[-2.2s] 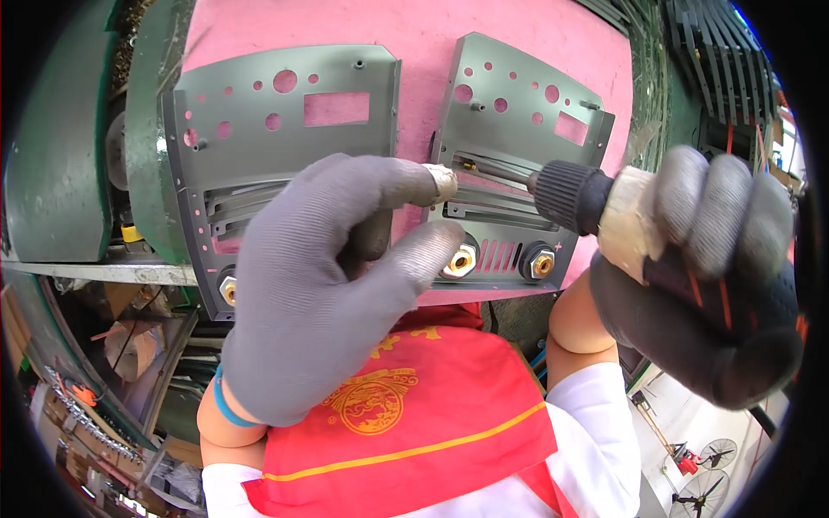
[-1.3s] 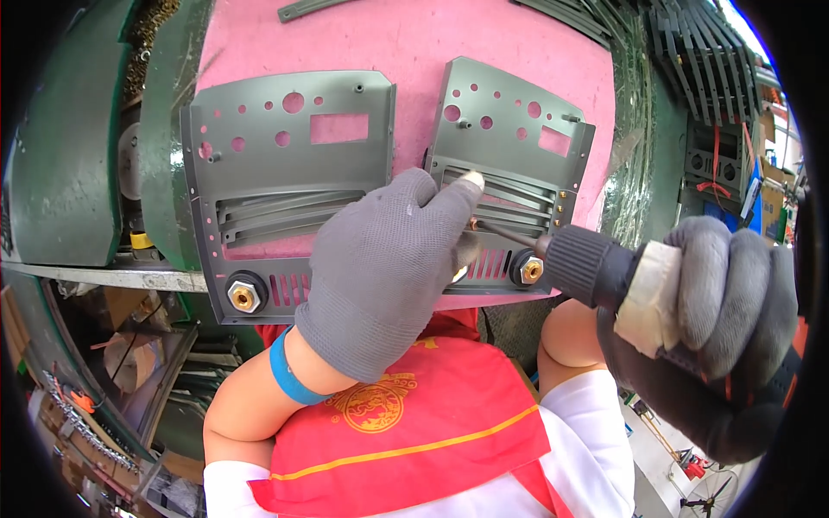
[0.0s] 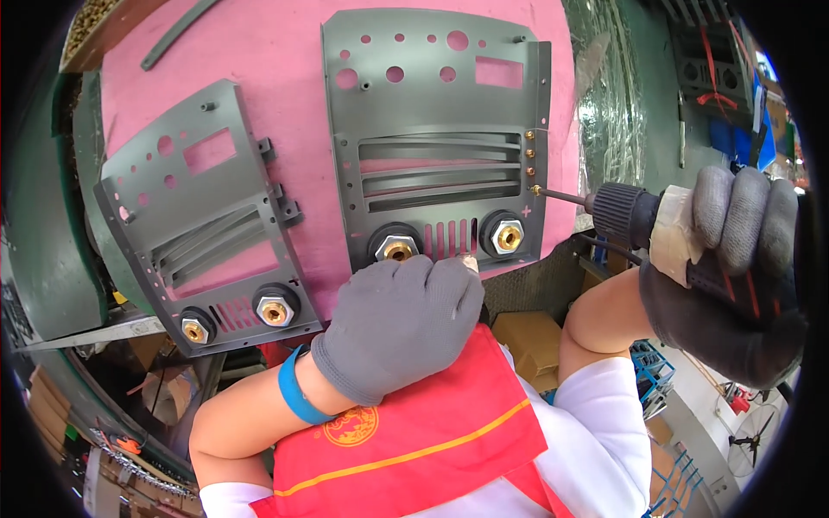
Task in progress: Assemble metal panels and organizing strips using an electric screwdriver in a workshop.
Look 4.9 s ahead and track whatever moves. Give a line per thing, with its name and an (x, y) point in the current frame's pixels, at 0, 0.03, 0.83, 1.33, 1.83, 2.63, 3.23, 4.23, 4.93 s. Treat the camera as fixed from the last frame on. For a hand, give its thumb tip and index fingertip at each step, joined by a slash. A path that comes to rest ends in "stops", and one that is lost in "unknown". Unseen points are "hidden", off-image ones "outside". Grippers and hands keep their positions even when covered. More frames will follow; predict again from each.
orange and black electric screwdriver: (686, 246) (684, 246) (658, 253) (690, 279) outside outside (389, 59) (419, 3) outside
grey metal panel with brass terminals: (207, 218) (207, 218) (207, 218) (207, 218) (207, 218) (207, 218) (245, 210) (217, 199) (187, 214)
grey metal panel with brass terminals: (438, 149) (438, 150) (443, 159) (431, 118) stops
small brass screw: (536, 190) (536, 191) (530, 200) (520, 171) hidden hidden hidden hidden hidden
small brass screw: hidden hidden hidden hidden hidden (251, 247) (171, 204) (228, 160) (218, 169)
left hand: (443, 292)/(465, 266) (445, 291)/(467, 265) (442, 299)/(459, 277) (369, 257)/(404, 204) (145, 271)/(207, 257) (121, 253)/(210, 256) (246, 353)/(244, 328) (257, 338)/(236, 318) (247, 339)/(235, 318)
right hand: (788, 314)/(779, 301) (787, 314)/(778, 300) (733, 376)/(730, 328) (612, 428)/(698, 381) unknown

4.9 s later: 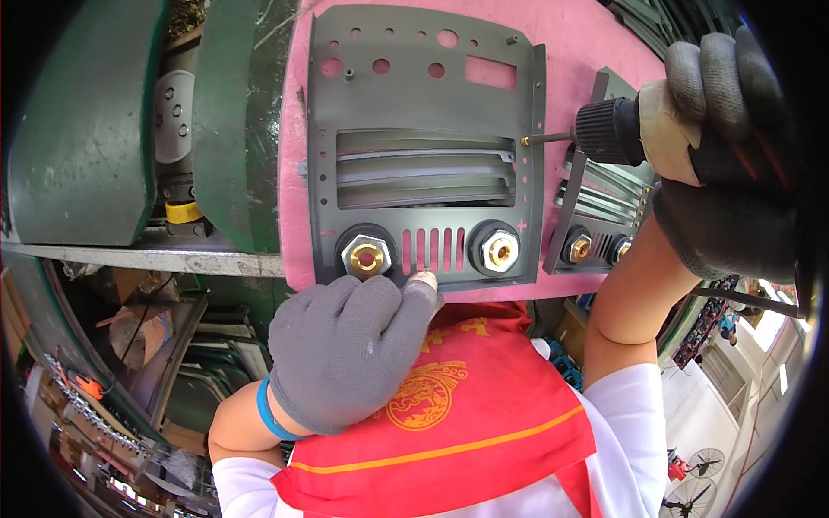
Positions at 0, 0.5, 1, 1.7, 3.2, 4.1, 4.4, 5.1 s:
orange and black electric screwdriver: (686, 140) (711, 188) (724, 323) (731, 330) (691, 208) (690, 204) (677, 224) (668, 236)
grey metal panel with brass terminals: (425, 153) (422, 139) (422, 139) (422, 139) (414, 145) (417, 158) (414, 166) (404, 170)
small brass screw: (526, 141) (514, 169) stops
small brass screw: hidden hidden hidden (471, 185) (518, 158) (523, 172) (511, 187) (495, 193)
left hand: (402, 307)/(421, 282) (442, 308)/(440, 272) (469, 155)/(503, 152) (459, 133)/(502, 200) (411, 298)/(424, 276) (399, 326)/(426, 293) (386, 310)/(407, 287) (383, 312)/(398, 290)
right hand: (667, 297)/(697, 287) (680, 295)/(712, 277) (716, 285)/(764, 258) (695, 290)/(744, 271) (624, 394)/(630, 356) (607, 450)/(624, 427) (609, 458)/(631, 432) (643, 466)/(673, 434)

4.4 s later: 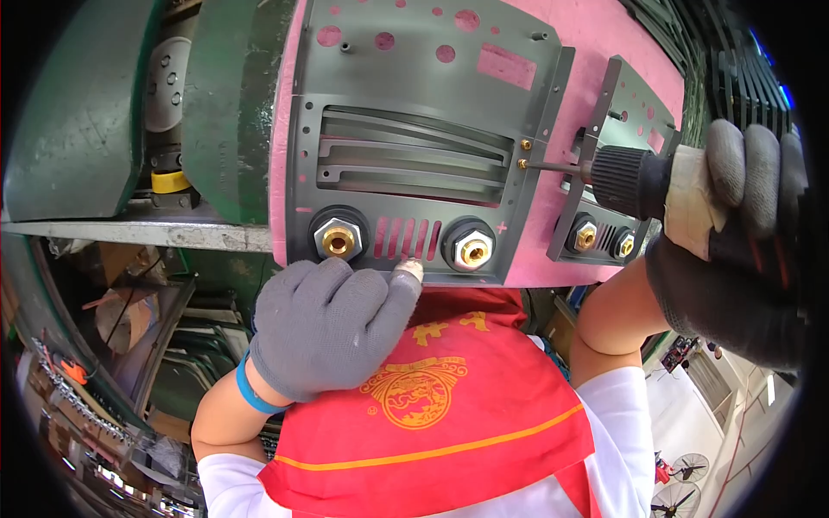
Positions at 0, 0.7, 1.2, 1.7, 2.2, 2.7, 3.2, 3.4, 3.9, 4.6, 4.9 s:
orange and black electric screwdriver: (700, 207) (690, 219) (690, 221) (697, 239) (748, 328) (742, 307) (728, 312) (703, 270) (690, 261) (653, 269) (734, 302)
grey metal panel with brass terminals: (418, 140) (407, 144) (410, 143) (413, 138) (426, 112) (426, 112) (426, 112) (422, 129) (427, 140) (429, 146) (431, 146)
small brass screw: hidden hidden hidden hidden hidden (479, 159) (493, 181) (529, 184) (527, 189) (520, 192) (522, 195)
left hand: (381, 294)/(405, 269) (376, 295)/(395, 272) (370, 296)/(390, 270) (393, 292)/(415, 261) (494, 150)/(527, 150) (468, 122)/(520, 184) (486, 193)/(500, 197) (403, 311)/(416, 264) (382, 296)/(413, 262) (391, 299)/(411, 268) (431, 229)/(461, 194)
right hand: (626, 456)/(653, 427) (662, 464)/(695, 427) (711, 428)/(737, 379) (756, 385)/(763, 326) unknown

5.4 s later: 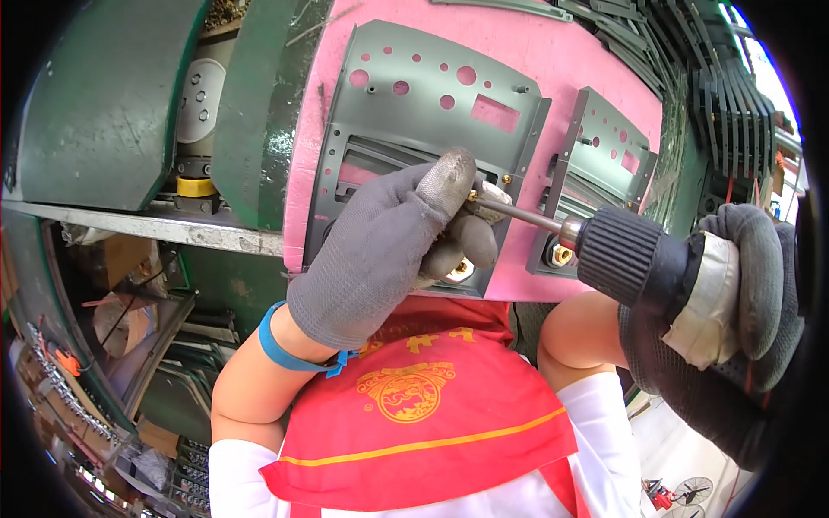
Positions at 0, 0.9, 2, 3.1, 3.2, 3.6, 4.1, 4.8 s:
orange and black electric screwdriver: (706, 300) (636, 285) (598, 272) (719, 283) (718, 297) (714, 296) (710, 287) (702, 307)
grey metal panel with brass terminals: (425, 149) (424, 169) (430, 186) (466, 136) stops
small brass screw: (471, 196) (499, 231) (494, 241) (536, 203) stops
left hand: (460, 154)/(494, 212) (404, 305)/(415, 273) (406, 318)/(426, 292) (475, 188)/(495, 171) (484, 183)/(515, 173) (508, 136)/(524, 182) (477, 142)/(493, 137) (481, 133)/(501, 201)
right hand: (708, 386)/(749, 363) (731, 387)/(718, 352) (681, 395)/(677, 334) (736, 285)/(741, 302) (760, 292)/(758, 310) unknown

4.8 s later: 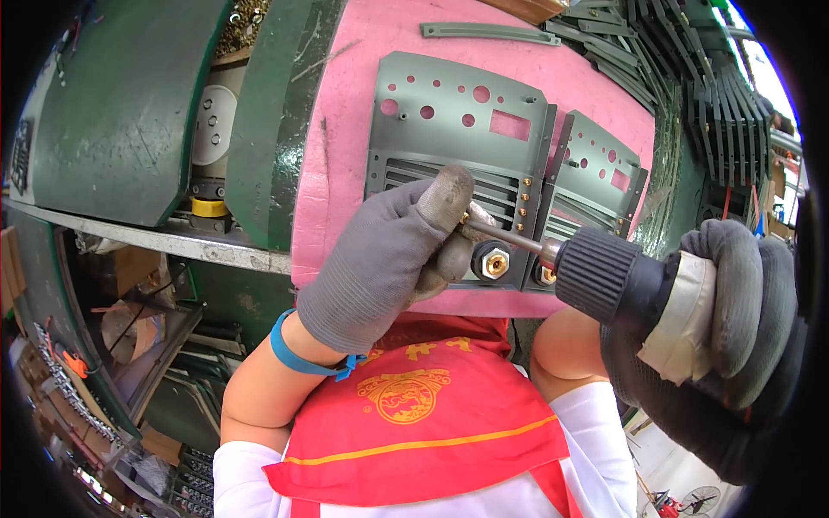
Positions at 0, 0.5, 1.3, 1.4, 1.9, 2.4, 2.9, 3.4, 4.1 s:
orange and black electric screwdriver: (684, 320) (680, 322) (664, 251) (656, 234) (625, 217) (642, 176) (739, 224) (740, 249) (740, 286)
grey metal panel with brass terminals: (456, 163) (456, 163) (516, 164) (518, 162) (519, 165) (512, 153) (502, 155) (503, 138) (483, 137)
small brass screw: (464, 219) (471, 205) (485, 180) (481, 172) (468, 178) hidden hidden hidden hidden
left hand: (461, 168)/(485, 226) (453, 174)/(491, 222) (443, 214)/(437, 143) (445, 207)/(439, 145) (443, 204)/(444, 165) (445, 203)/(442, 173) (386, 171)/(410, 149) (407, 165)/(415, 162) (386, 160)/(403, 161)
right hand: (752, 403)/(750, 384) (754, 428)/(743, 399) (766, 372)/(740, 314) (771, 345)/(738, 293) (770, 326)/(739, 257) (676, 214)/(580, 111) (572, 239)/(694, 38) (624, 250)/(694, 193) (596, 287)/(757, 85)

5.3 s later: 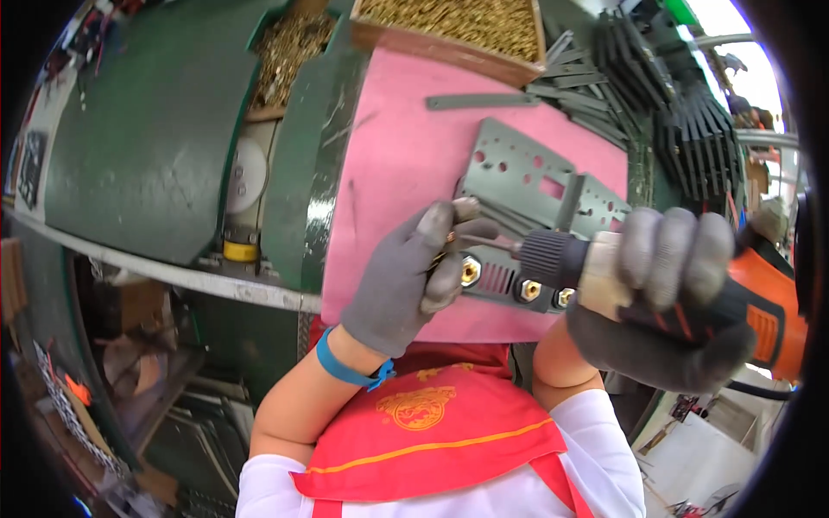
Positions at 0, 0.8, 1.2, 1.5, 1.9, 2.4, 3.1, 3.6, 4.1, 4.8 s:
orange and black electric screwdriver: (654, 295) (640, 269) (619, 234) (604, 227) (569, 223) (559, 234) (638, 254) (626, 250) (634, 245) (582, 218)
small brass screw: (451, 237) (469, 225) (472, 209) (468, 216) (460, 222) hidden hidden hidden (460, 225) (460, 225)
small brass screw: hidden hidden hidden hidden hidden hidden hidden (442, 211) (462, 199) (459, 209)
left hand: (432, 202)/(475, 212) (434, 255)/(413, 208) (455, 251)/(448, 194) (454, 243)/(455, 203) (454, 239)/(451, 209) (414, 235)/(435, 217) (432, 194)/(469, 204) (421, 180)/(468, 216) (438, 185)/(435, 181) (462, 234)/(456, 202)
right hand: (745, 380)/(718, 284) (748, 311)/(720, 292) (729, 282)/(705, 237) (721, 237)/(701, 204) (674, 202)/(630, 185) (659, 240)/(643, 224) (702, 294)/(713, 277) (661, 261)/(692, 245) (743, 300)/(729, 270) (702, 218)/(658, 150)

